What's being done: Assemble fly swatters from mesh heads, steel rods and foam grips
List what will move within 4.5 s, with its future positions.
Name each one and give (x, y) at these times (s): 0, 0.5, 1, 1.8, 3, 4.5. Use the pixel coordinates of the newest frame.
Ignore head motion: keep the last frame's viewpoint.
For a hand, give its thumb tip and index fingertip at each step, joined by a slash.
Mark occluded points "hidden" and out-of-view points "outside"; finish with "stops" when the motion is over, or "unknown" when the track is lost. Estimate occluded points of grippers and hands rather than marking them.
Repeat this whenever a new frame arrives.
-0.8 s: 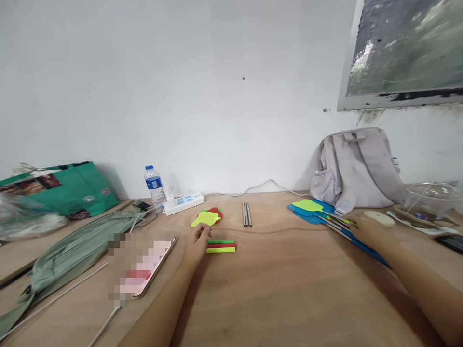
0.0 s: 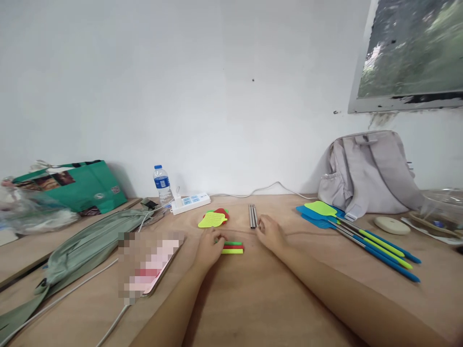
yellow foam grip: (231, 252) (235, 251) (235, 253) (236, 258) (247, 252) (304, 302)
steel rod: (256, 215) (257, 214) (266, 216) (295, 259) (289, 253) (351, 311)
left hand: (221, 239)/(227, 242) (227, 248)/(234, 250) (240, 256)/(242, 256) (242, 261)/(248, 259) (251, 254)/(253, 246) (295, 311)/(293, 307)
right hand: (260, 228)/(257, 225) (257, 229)/(258, 229) (269, 217)/(272, 217) (284, 250)/(278, 260) (285, 248)/(287, 257) (308, 294)/(295, 295)

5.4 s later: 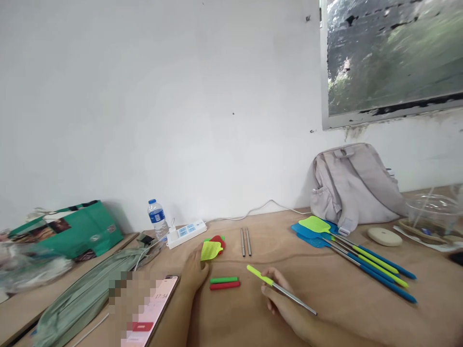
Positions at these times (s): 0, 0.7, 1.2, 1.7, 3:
yellow foam grip: (260, 276) (277, 268) (286, 259) (297, 261) (302, 254)
steel rod: (294, 298) (307, 298) (304, 280) (321, 271) (278, 257)
yellow mesh swatter head: (211, 251) (209, 253) (187, 245) (230, 256) (240, 274)
left hand: (203, 263)/(204, 243) (198, 263)/(204, 253) (191, 255)/(184, 254) (224, 263)/(222, 260) (233, 263)/(233, 259)
right hand: (261, 284)/(263, 279) (279, 275)/(278, 279) (289, 265)/(285, 269) (295, 264)/(294, 266) (300, 258)/(297, 253)

